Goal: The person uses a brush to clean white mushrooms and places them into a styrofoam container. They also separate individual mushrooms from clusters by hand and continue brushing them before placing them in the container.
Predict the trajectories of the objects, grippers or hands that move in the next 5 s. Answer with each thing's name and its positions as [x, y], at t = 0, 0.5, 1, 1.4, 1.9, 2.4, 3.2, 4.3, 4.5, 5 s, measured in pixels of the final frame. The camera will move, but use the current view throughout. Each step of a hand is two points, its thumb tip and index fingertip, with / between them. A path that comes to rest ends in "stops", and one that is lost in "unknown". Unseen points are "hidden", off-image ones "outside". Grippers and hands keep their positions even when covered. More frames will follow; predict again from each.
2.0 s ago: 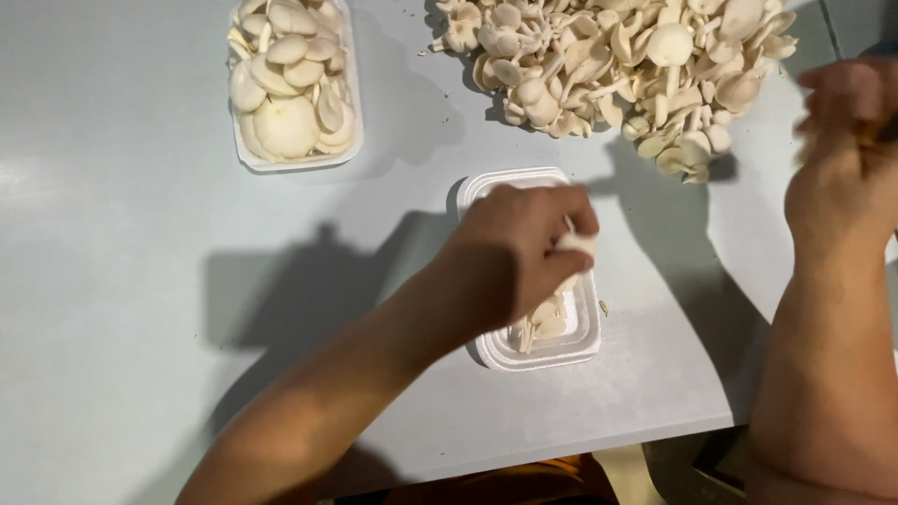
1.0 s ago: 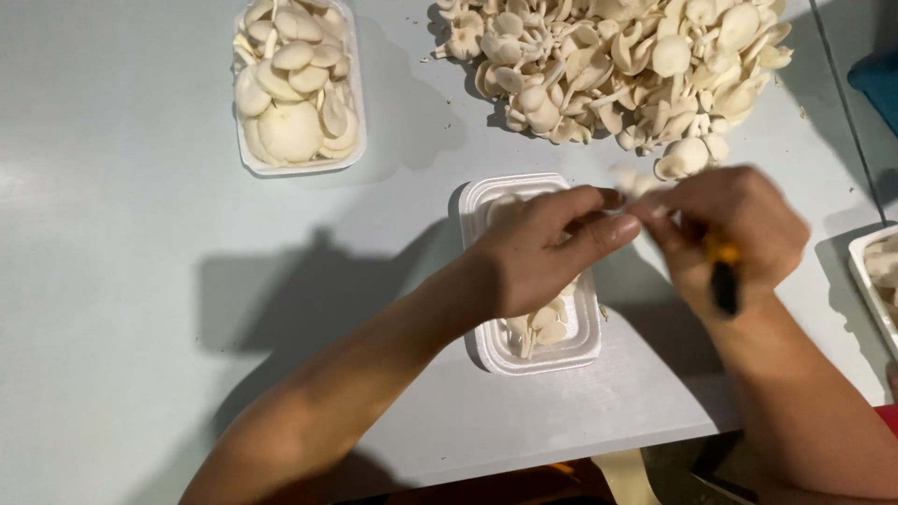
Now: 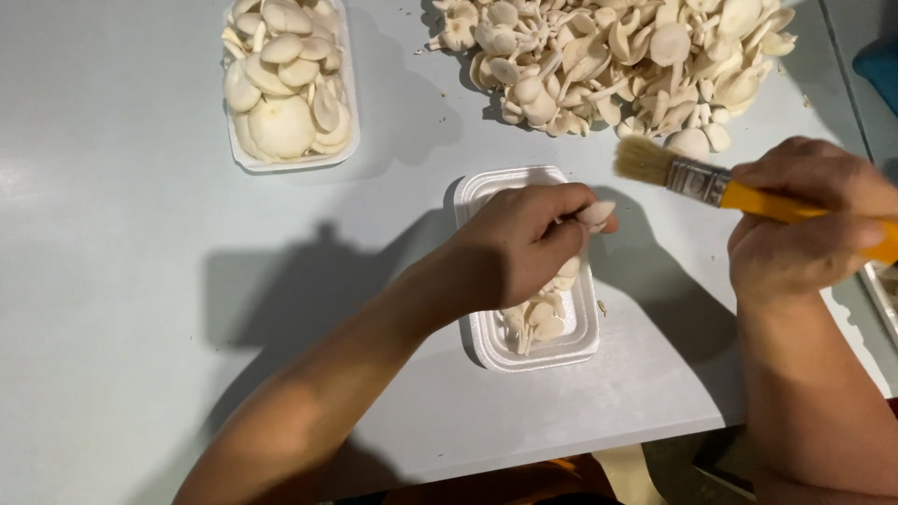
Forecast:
yellow-handled brush: [751, 198] [753, 188] [776, 177] [808, 117] [729, 133] [643, 242] [742, 171] [758, 139] [747, 142] [760, 134]
small white mushroom sprig: [595, 215] [610, 289] [588, 295] [574, 299] stops
two-capped white mushroom cluster: [697, 140] [697, 140] [697, 140] [697, 140] [689, 138] [601, 156] [582, 163] [563, 166] [563, 170] [539, 184]
left hand: [592, 218]/[613, 236] [613, 303]/[630, 302] [590, 328]/[600, 291] [536, 156]/[529, 130] [564, 188]/[559, 160] [598, 197]/[611, 148] [572, 174]/[591, 130] [568, 177]/[573, 186] [562, 185]/[565, 178] [548, 186]/[536, 167]
right hand: [865, 245]/[753, 184] [883, 193]/[763, 165] outside/[795, 151] [776, 98]/[788, 113] [694, 154]/[709, 127] [617, 186]/[600, 177] [760, 147]/[721, 159] [805, 106]/[764, 120] [788, 105]/[753, 138] [803, 100]/[770, 123]

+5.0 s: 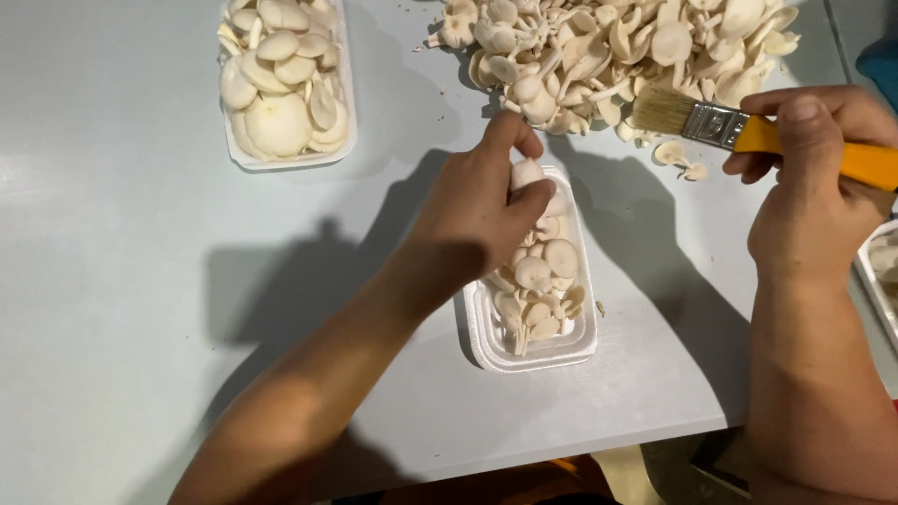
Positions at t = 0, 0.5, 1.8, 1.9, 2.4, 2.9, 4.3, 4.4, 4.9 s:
yellow-handled brush: [761, 136] [776, 132] [763, 140] [780, 127] [680, 176] [757, 139] [729, 160] stops
two-capped white mushroom cluster: [536, 185] [533, 215] stops
small white mushroom cluster: [530, 94] [530, 94] [592, 81] [588, 91] [596, 102] [586, 102] [553, 305] [551, 318] [551, 318]
long-stemmed white mushroom: hidden hidden hidden hidden hidden hidden [531, 123] [531, 123] [542, 84]
left hand: [545, 187]/[533, 168] [532, 162]/[522, 163] [567, 88]/[553, 100] [570, 92]/[556, 99] [574, 96]/[556, 90] [563, 101]/[582, 68] [591, 305]/[596, 333] [584, 185]/[587, 232] [517, 98]/[514, 101]
right hand: [804, 102]/[770, 124] [822, 93]/[789, 129] [742, 103]/[731, 92] [789, 112]/[772, 91] [643, 159]/[631, 141] [759, 121]/[743, 99] [712, 133]/[697, 116] stops

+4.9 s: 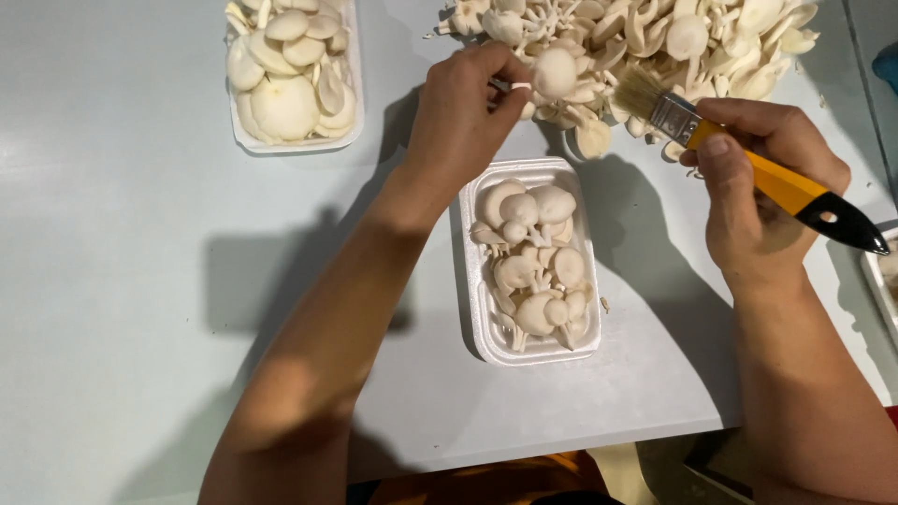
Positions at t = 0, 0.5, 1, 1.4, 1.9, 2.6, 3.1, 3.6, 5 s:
yellow-handled brush: [737, 157] [703, 161] [770, 153] [783, 146] [744, 163] [785, 133] [777, 130] [769, 137] [768, 148]
long-stemmed white mushroom: [553, 73] [595, 100] [598, 96] [597, 57] [616, 82] [587, 180] [570, 240] stops
left hand: [527, 87]/[524, 89] [565, 115]/[563, 117] [558, 105]/[557, 114] [569, 87]/[566, 91] [577, 105]/[585, 89] [605, 195]/[579, 234] [497, 141]/[505, 145] [522, 122]/[563, 112] [498, 16]/outside
right hand: [719, 130]/[707, 112] [686, 138]/[670, 124] [776, 136]/[757, 111] [793, 129]/[772, 103] [740, 154]/[720, 129] [791, 108]/[772, 96] [782, 106]/[756, 97] [753, 103]/[729, 108] [743, 115]/[721, 110]

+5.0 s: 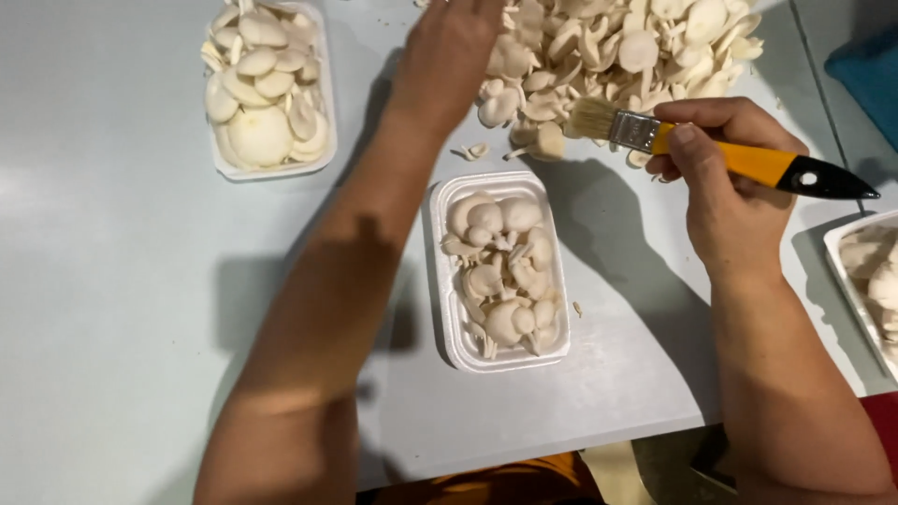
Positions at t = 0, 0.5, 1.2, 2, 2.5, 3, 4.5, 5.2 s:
yellow-handled brush: [709, 150] [719, 150] [719, 141] [683, 169] [682, 203] [696, 177] [706, 153] [690, 160]
cream oval mushroom: [546, 140] [546, 140] [546, 140] [531, 135] [526, 149] [538, 157] hidden [516, 211]
left hand: [458, 37]/outside [490, 5]/[465, 38] [526, 130]/[531, 153] [521, 158]/[516, 169] [506, 166]/[516, 173] [519, 167]/[520, 189] [506, 216]/[499, 150] [454, 144]/[451, 154]
right hand: [681, 121]/[665, 116] [690, 122]/[672, 112] [692, 109]/[674, 104] [663, 141]/[641, 140] [693, 194]/[666, 173] [701, 162]/[681, 139] [718, 133]/[698, 123] [694, 137]/[674, 128]

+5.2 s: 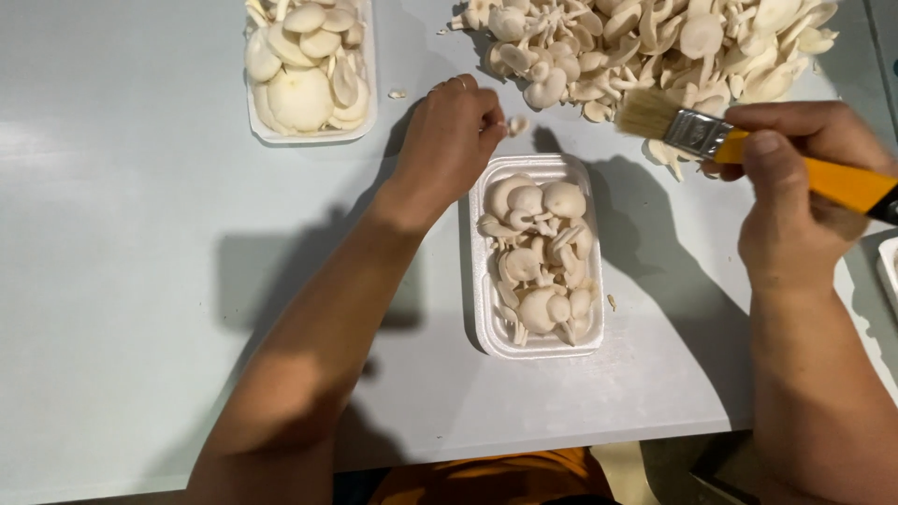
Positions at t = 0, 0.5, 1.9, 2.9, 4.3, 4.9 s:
yellow-handled brush: [758, 153] [765, 146] [814, 134] [790, 165] hidden [674, 199]
tiny white mushroom: [514, 126] [551, 146] [511, 280] [511, 280] [511, 280] hidden
large many-stemmed mushroom cluster: [542, 20] [542, 20] [561, 30] [556, 45] [677, 165] [719, 154]
left hand: [498, 124]/[495, 134] [500, 134]/[515, 177] [548, 3]/[528, 22] [539, 48]/[548, 20] [668, 133]/[678, 123] [587, 207]/[559, 251]
right hand: [767, 129]/[742, 119] [776, 123]/[755, 114] [868, 100]/[804, 103] [752, 117]/[708, 118] [683, 171]/[676, 76] [732, 119]/[727, 112]

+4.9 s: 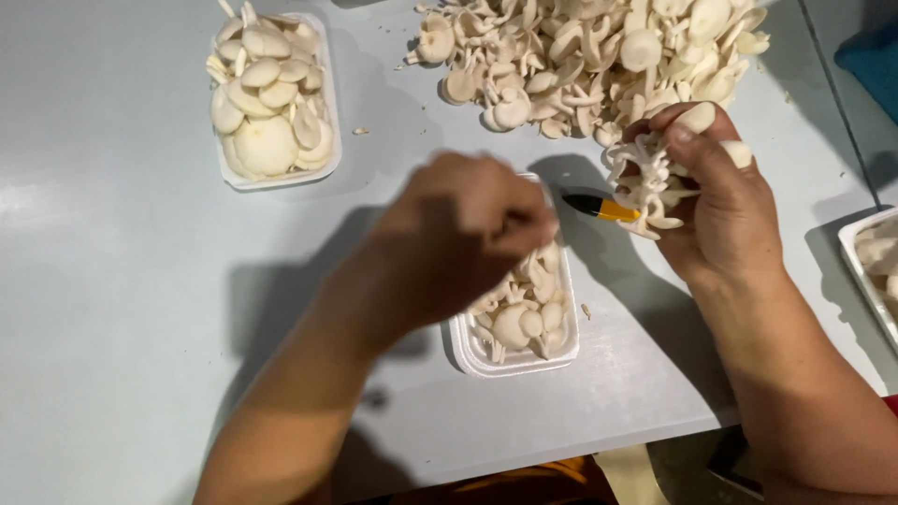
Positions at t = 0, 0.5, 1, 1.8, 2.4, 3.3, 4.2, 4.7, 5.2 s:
yellow-handled brush: [624, 213] [575, 206] [578, 206] [582, 207] [588, 208] [597, 210] [600, 214] [602, 215] [588, 212]
large many-stemmed mushroom cluster: [659, 168] [624, 206] [613, 235] [633, 204] [637, 218] [643, 192] [637, 235] [636, 191] [636, 200]
left hand: [540, 231]/[513, 277] [550, 295]/[529, 241] [591, 206]/[571, 215] [495, 274]/[531, 260] [565, 204]/[613, 183] [480, 219]/[514, 254] [575, 206]/[602, 186] [505, 232]/[564, 232] [533, 335]/[524, 301]
right hand: [666, 135]/[663, 128] [652, 157]/[596, 153] [597, 239]/[583, 176] [654, 201]/[651, 153] [649, 209]/[642, 158] [642, 182]/[662, 146] [635, 247]/[627, 180] [624, 202]/[644, 158] [614, 219]/[632, 171]

